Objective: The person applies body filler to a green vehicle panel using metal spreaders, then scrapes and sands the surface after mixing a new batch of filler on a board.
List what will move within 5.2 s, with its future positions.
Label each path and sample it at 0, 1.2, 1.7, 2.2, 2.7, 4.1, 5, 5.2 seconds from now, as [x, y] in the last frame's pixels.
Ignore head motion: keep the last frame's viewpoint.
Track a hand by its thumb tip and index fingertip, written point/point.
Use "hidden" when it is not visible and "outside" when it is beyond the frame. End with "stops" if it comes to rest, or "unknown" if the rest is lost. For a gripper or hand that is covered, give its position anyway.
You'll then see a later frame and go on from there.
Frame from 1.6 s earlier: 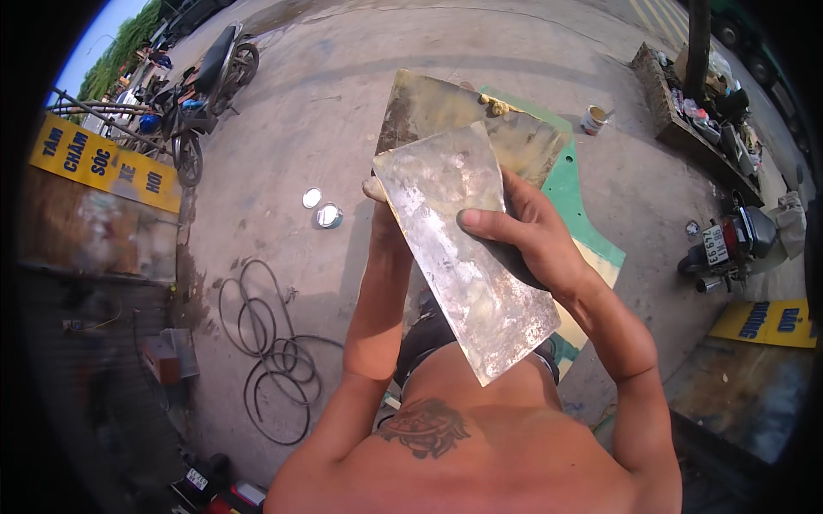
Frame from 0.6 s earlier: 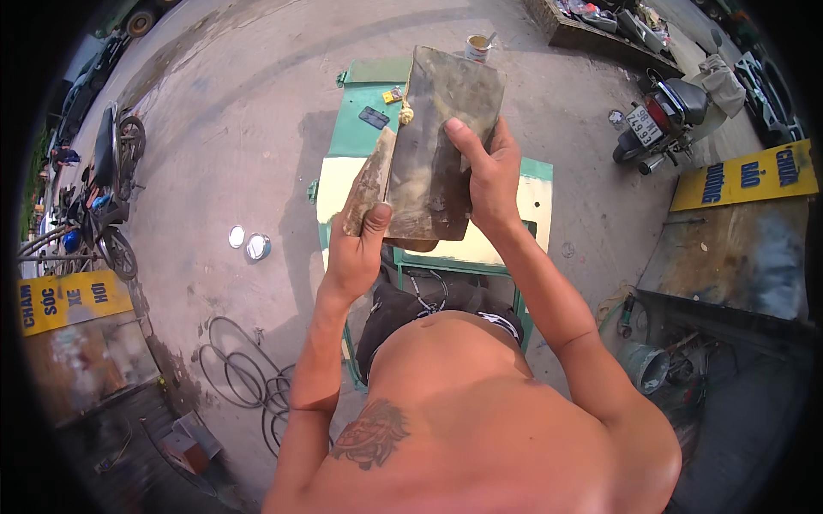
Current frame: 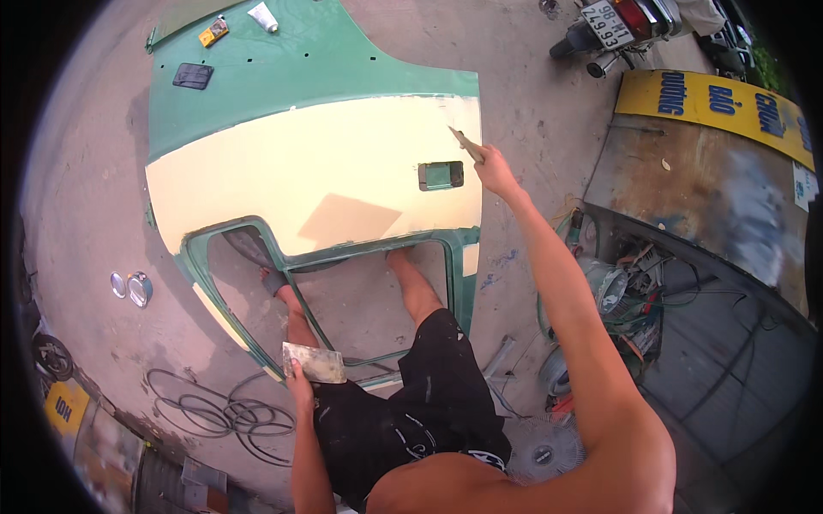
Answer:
pale, filler-smeared metal spreader: [314, 364] [330, 360] [321, 358] [319, 357] [321, 356] [392, 220] [376, 205] [373, 209]
long dark metal spreader: [467, 144] [452, 123] [425, 160] [422, 108] [420, 109] [444, 232] [396, 181] [389, 182]
left hand: [291, 356]/[297, 354] [307, 356]/[316, 360] [300, 353]/[308, 359] [298, 354]/[307, 359] [298, 354]/[307, 357] [387, 195]/[373, 185] [379, 168]/[381, 175] [376, 171]/[378, 178]
right hand: [485, 162]/[473, 147] [465, 134]/[453, 126] [431, 157]/[419, 146] [423, 113]/[409, 101] [418, 112]/[410, 110] [450, 237]/[440, 235] [392, 171]/[413, 165] [388, 175]/[403, 166]

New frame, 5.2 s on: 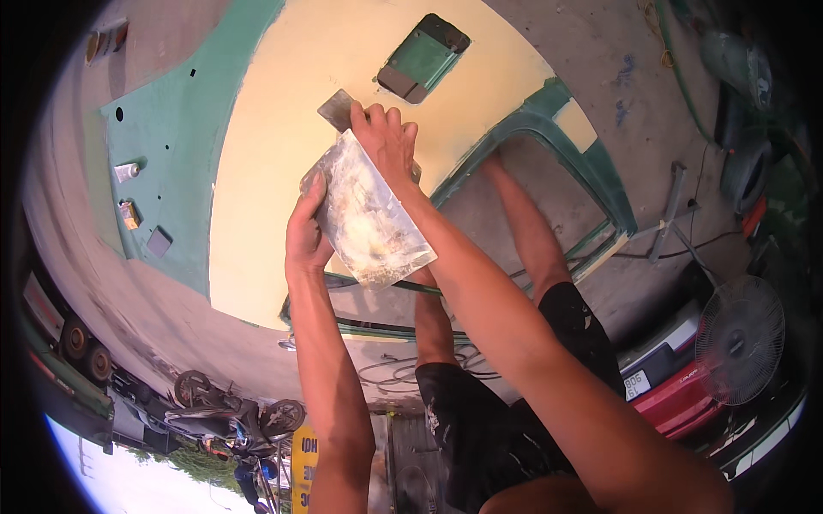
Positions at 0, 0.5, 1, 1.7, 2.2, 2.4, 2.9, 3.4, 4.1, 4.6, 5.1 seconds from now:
pale, filler-smeared metal spreader: [365, 211] [351, 199] [381, 209] [394, 227] [317, 229] [332, 244] [323, 246] [371, 278] [410, 374] outside [448, 390]
long dark metal spreader: [368, 135] [373, 131] [397, 133] [408, 149] [419, 63] [416, 105] [452, 257] [433, 95] [415, 369] outside [671, 326]
left hand: [316, 175]/[339, 163] [309, 167]/[331, 157] [334, 178]/[355, 162] [340, 194]/[360, 170] [270, 241]/[280, 216] [286, 257]/[295, 231] [285, 257]/[297, 232] [330, 285]/[339, 267] [361, 369]/[375, 341] outside [449, 408]/[450, 392]
right hand: [357, 131]/[365, 98] [363, 121]/[370, 90] [379, 126]/[374, 94] [399, 158]/[393, 124] [410, 74]/[389, 49] [403, 107]/[390, 91] [445, 247]/[444, 225] [427, 91]/[424, 80] [402, 368]/[396, 336] outside [671, 329]/[665, 292]

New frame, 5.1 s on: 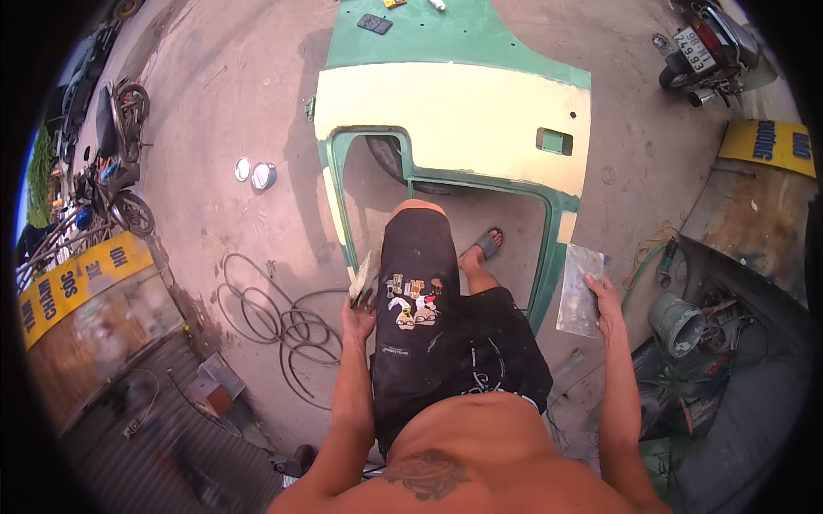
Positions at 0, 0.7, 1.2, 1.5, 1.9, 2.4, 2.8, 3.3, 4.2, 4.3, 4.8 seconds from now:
pale, filler-smeared metal spreader: [363, 279] [375, 297] [305, 214] [414, 143] [454, 183] [454, 185] [322, 174] [216, 315] [204, 334] [226, 348] [168, 387]
long dark metal spreader: [580, 290] [602, 281] [600, 261] [584, 186] [585, 169] [540, 160] [458, 183] [229, 274] [204, 320] [153, 330] [195, 420]
left hand: [345, 293]/[360, 284] [377, 296]/[391, 292] [305, 223]/[317, 224] [403, 152]/[405, 157] [443, 181]/[444, 185] [438, 163]/[436, 164] [310, 156]/[324, 144] [221, 301]/[225, 305] [193, 348]/[192, 314] [192, 366]/[188, 328] [160, 405]/[155, 374]
right hand: [585, 275]/[583, 270] [607, 268]/[608, 262] [601, 245]/[606, 243] [586, 175]/[596, 175] [587, 157]/[595, 155] [544, 167]/[541, 148] [491, 242]/[474, 221] [201, 259]/[203, 240] [180, 316]/[187, 282] [138, 335]/[135, 293] [163, 433]/[151, 403]

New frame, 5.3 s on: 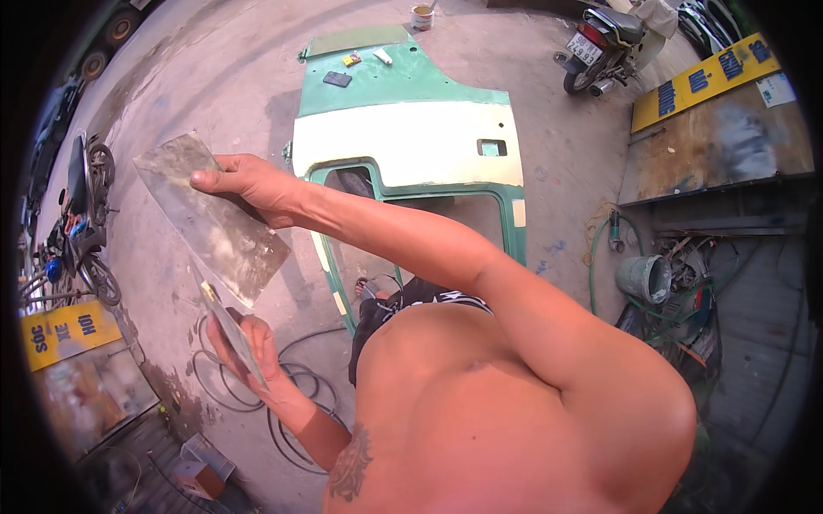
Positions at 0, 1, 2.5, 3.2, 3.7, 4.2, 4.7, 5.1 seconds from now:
pale, filler-smeared metal spreader: [228, 325] [292, 209] [382, 230] [386, 230] [389, 229] [389, 231] [359, 223] [280, 242]
long dark metal spreader: [210, 216] [501, 109] [418, 112] [413, 113] [442, 100] [400, 104] [316, 110] [272, 180]
left hand: [203, 323]/[207, 303] [265, 207]/[276, 195] [368, 222]/[383, 228] [372, 223]/[386, 229] [374, 225]/[384, 228] [374, 229]/[386, 230] [343, 225]/[357, 225] [272, 243]/[279, 240]
right hand: [196, 204]/[192, 215] [502, 101]/[496, 102] [417, 112]/[411, 112] [411, 113]/[408, 112] [444, 101]/[430, 95] [399, 107]/[385, 107] [311, 117]/[304, 117] [269, 179]/[267, 181]

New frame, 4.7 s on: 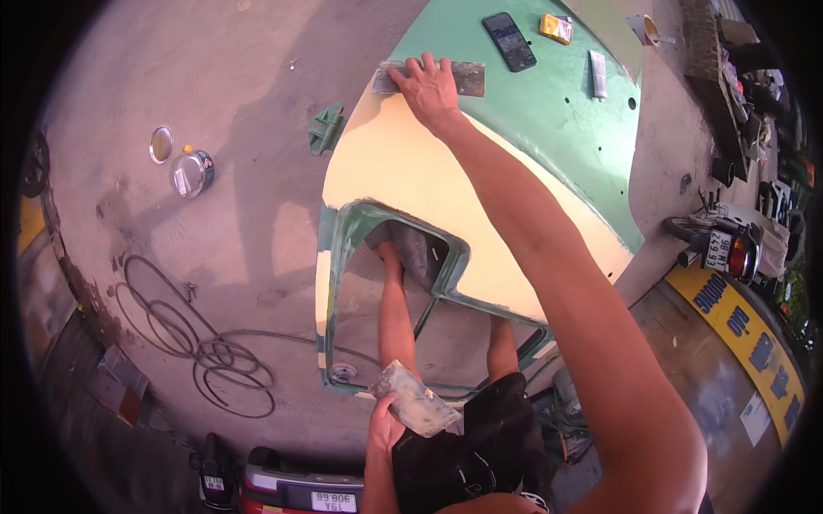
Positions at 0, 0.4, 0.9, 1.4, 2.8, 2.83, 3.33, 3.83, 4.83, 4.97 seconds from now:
pale, filler-smeared metal spreader: [417, 401] [294, 400] outside [628, 490] outside outside [605, 507] [612, 501] [643, 447] [656, 449]
long dark metal spreader: [430, 78] [284, 288] [532, 513] outside [599, 513] outside [570, 509] [558, 465] [635, 468] [632, 468]
left hand: [394, 393]/[406, 381] [280, 402]/[288, 389] outside [643, 494]/[644, 475] outside/[593, 507] outside/[593, 509] [607, 512]/[609, 501] [608, 504]/[609, 500] [654, 447]/[650, 439] [661, 454]/[656, 442]
right hand: [410, 86]/[394, 72] [279, 299]/[267, 264] outside/[522, 504] outside/[657, 489] outside/[606, 509] outside/[607, 513] outside/[578, 507] [559, 469]/[558, 466] [638, 470]/[642, 460] [642, 472]/[644, 458]

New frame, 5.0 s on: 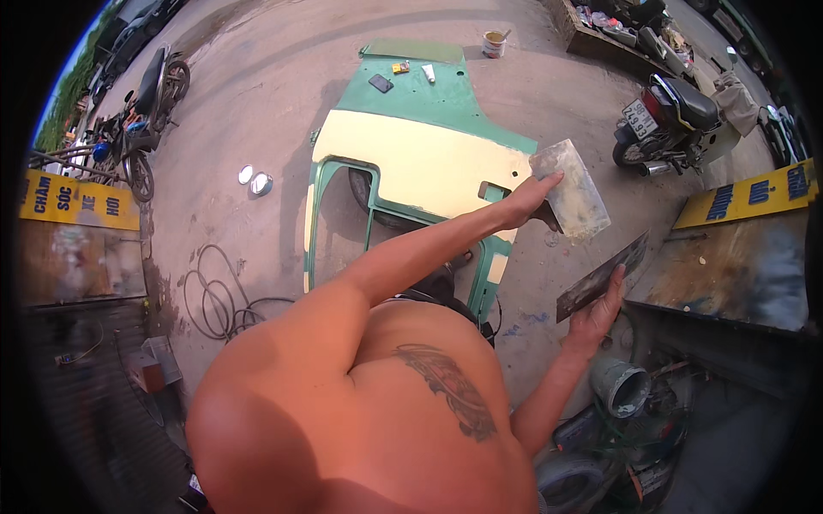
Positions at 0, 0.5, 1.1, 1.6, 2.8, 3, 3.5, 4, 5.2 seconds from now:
pale, filler-smeared metal spreader: [571, 190] [556, 280] [623, 220] [638, 244] [697, 185] [713, 192] [711, 195] [706, 172] [653, 350]
long dark metal spreader: [602, 278] [619, 284] [618, 285] [706, 301] [671, 333] [654, 325] [614, 327] [624, 318] [685, 382]
left hand: [566, 177]/[570, 191] [573, 279]/[542, 282] [613, 247]/[606, 232] [647, 235]/[616, 252] [683, 147]/[696, 193] [674, 142]/[720, 192] [683, 151]/[710, 171] [673, 130]/[713, 150] [661, 350]/[666, 331]
right hand: [622, 268]/[614, 255] [641, 282]/[648, 277] [638, 281]/[646, 276] [730, 309]/[738, 300] [675, 331]/[690, 312] [663, 326]/[679, 301] [630, 323]/[647, 293] [627, 319]/[643, 292] [674, 406]/[676, 383]

